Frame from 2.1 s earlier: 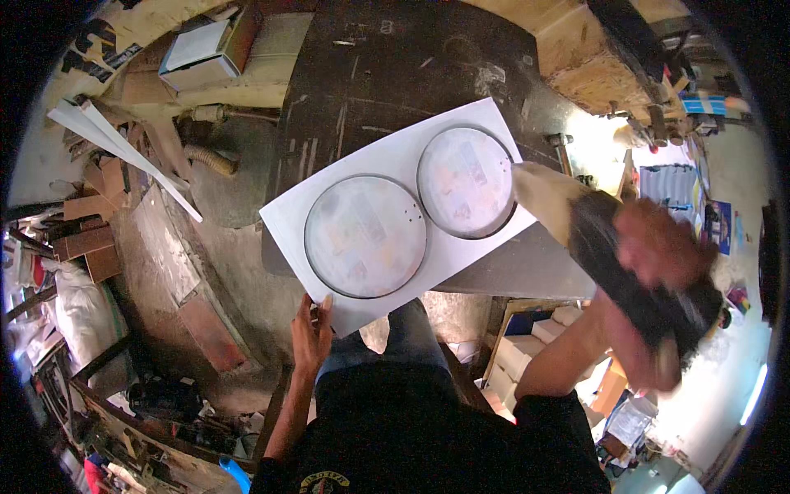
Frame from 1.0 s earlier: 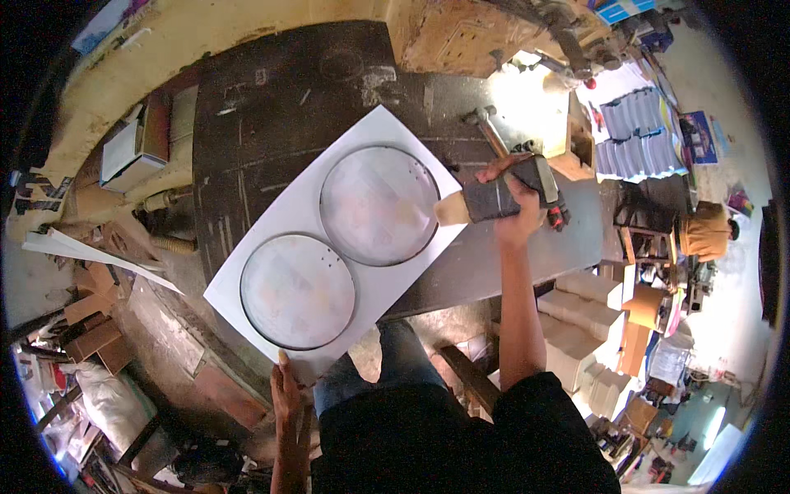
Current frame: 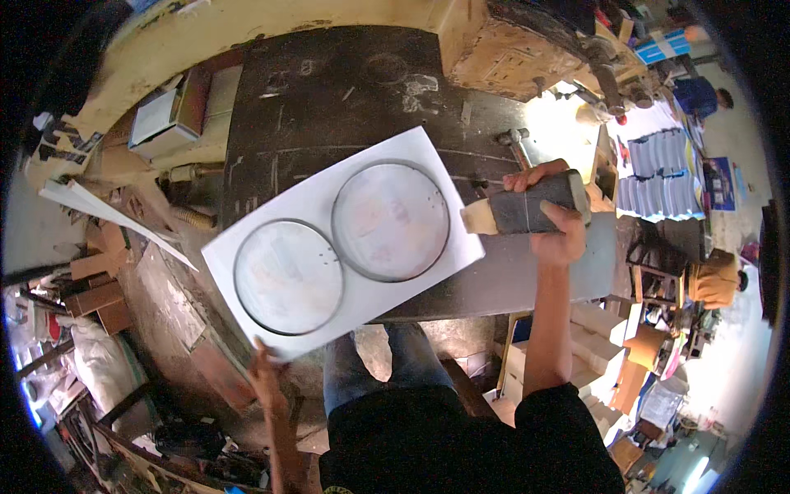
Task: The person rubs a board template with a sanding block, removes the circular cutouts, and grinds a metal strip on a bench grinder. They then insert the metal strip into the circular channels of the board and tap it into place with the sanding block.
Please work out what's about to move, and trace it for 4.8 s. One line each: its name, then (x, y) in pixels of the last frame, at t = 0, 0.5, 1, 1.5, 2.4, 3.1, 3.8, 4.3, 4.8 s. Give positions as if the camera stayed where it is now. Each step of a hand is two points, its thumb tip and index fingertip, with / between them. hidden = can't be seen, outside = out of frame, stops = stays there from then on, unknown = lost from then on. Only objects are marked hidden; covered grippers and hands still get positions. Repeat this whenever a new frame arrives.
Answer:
white board template with two metal rings: (338, 249) (315, 255) (332, 261) (338, 259) (304, 299) (302, 319) (291, 316) (291, 337) (301, 355)
dark sanding block with pale tapered tip: (528, 207) (432, 167) (392, 174) (317, 205) (210, 313) (235, 370) (291, 386) (288, 446) (310, 345)
left hand: (259, 348)/(272, 352) (219, 329)/(230, 336) (252, 354)/(264, 361) (233, 329)/(251, 330) (273, 397)/(280, 380) (287, 409)/(298, 396) (252, 401)/(262, 389) (249, 420)/(259, 408) (261, 435)/(268, 423)
right hand: (549, 209)/(541, 169) (430, 179)/(421, 148) (364, 172)/(362, 128) (297, 215)/(297, 190) (191, 308)/(181, 287) (229, 372)/(220, 360) (294, 387)/(270, 367) (324, 488)/(256, 463) (307, 347)/(288, 307)

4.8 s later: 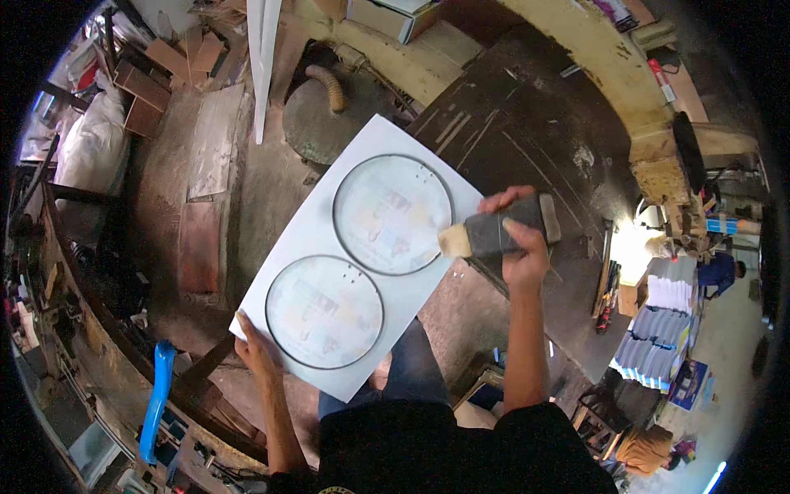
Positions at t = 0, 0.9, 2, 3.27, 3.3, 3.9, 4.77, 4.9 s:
white board template with two metal rings: (358, 266) (335, 293) (408, 256) (407, 237) (408, 239) (380, 269) (384, 267) (383, 259)
dark sanding block with pale tapered tip: (499, 230) (486, 210) (469, 158) (484, 140) (486, 135) (461, 137) (468, 113) (513, 88)
left hand: (241, 316)/(254, 311) (225, 331)/(238, 328) (278, 215)/(277, 231) (282, 188)/(278, 209) (282, 188)/(278, 210) (246, 281)/(262, 289) (251, 277)/(261, 282) (249, 272)/(258, 274)
right hand: (511, 226)/(505, 190) (509, 204)/(503, 172) (458, 143)/(455, 123) (484, 118)/(483, 105) (487, 113)/(485, 102) (452, 125)/(455, 108) (477, 87)/(464, 84) (546, 81)/(523, 66)

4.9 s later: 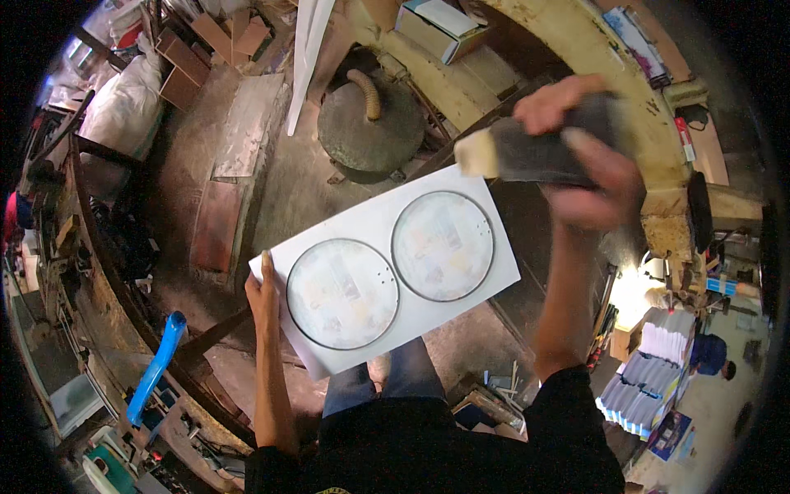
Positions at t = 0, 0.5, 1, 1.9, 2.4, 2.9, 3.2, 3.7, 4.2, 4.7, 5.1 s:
white board template with two metal rings: (395, 269) (398, 265) (390, 269) (388, 266) (392, 253) (385, 253) (392, 252) (434, 230) (441, 232) (463, 243) (463, 241)
dark sanding block with pale tapered tip: (543, 148) (466, 153) (563, 190) (552, 233) (559, 265) (602, 301) (542, 264) (592, 296) (522, 238) (510, 227) (573, 241)
left hand: (266, 260)/(273, 262) (270, 251)/(280, 261) (264, 253)/(273, 269) (266, 250)/(272, 264) (268, 240)/(275, 257) (262, 241)/(267, 264) (267, 242)/(274, 259) (302, 225)/(312, 238) (310, 239)/(313, 251) (340, 271)/(340, 270) (328, 273)/(329, 274)
right hand: (573, 148)/(556, 129) (470, 126)/(464, 120) (553, 190)/(570, 163) (571, 225)/(573, 209) (578, 284)/(603, 257) (592, 304)/(610, 271) (541, 265)/(554, 234) (592, 310)/(598, 259) (539, 253)/(539, 218) (530, 252)/(539, 213) (608, 250)/(603, 218)

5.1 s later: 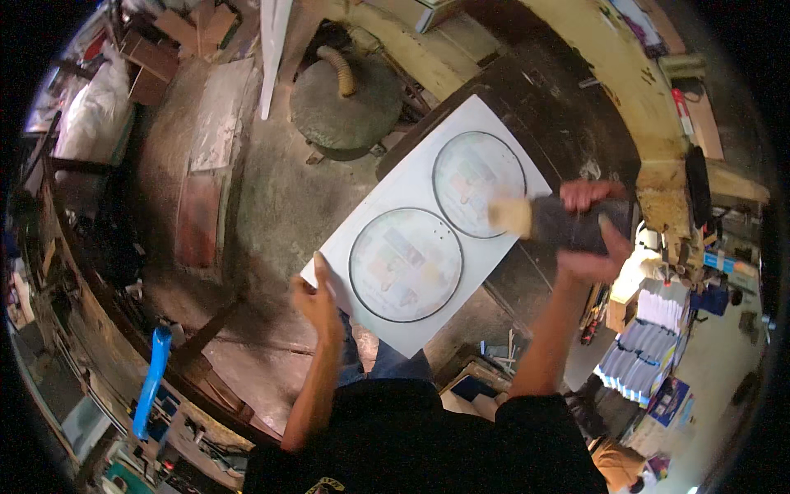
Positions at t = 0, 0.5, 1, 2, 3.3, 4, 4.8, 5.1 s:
white board template with two metal rings: (448, 221) (445, 211) (485, 212) (463, 218) (457, 182) (472, 156) (498, 160) (492, 159)
dark sanding block with pale tapered tip: (565, 222) (547, 209) (540, 296) (591, 204) (505, 182) (505, 218) (521, 244) (569, 262)
left hand: (311, 266)/(312, 266) (373, 292)/(373, 291) (305, 187)/(324, 199) (341, 289)/(352, 300) (323, 187)/(330, 210) (363, 219)/(374, 235) (382, 205)/(343, 177) (389, 197)/(361, 162)
right hand: (603, 232)/(597, 197) (559, 202)/(559, 181) (562, 290)/(560, 273) (599, 236)/(619, 183) (519, 178)/(519, 154) (511, 210)/(511, 190) (517, 243)/(516, 217) (524, 259)/(530, 226)

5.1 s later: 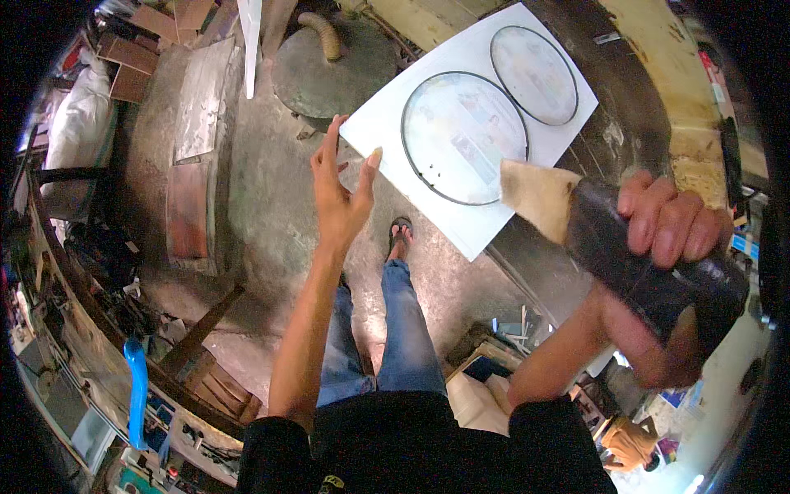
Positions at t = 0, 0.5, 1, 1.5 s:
dark sanding block with pale tapered tip: (623, 241) (557, 221) (506, 144) (479, 109)
left hand: (376, 160)/(339, 121) (397, 192)/(361, 156) (404, 190)/(372, 161) (405, 186)/(357, 160)
right hand: (563, 235)/(568, 188) (573, 236)/(591, 190) (527, 133)/(507, 105) (475, 105)/(462, 70)

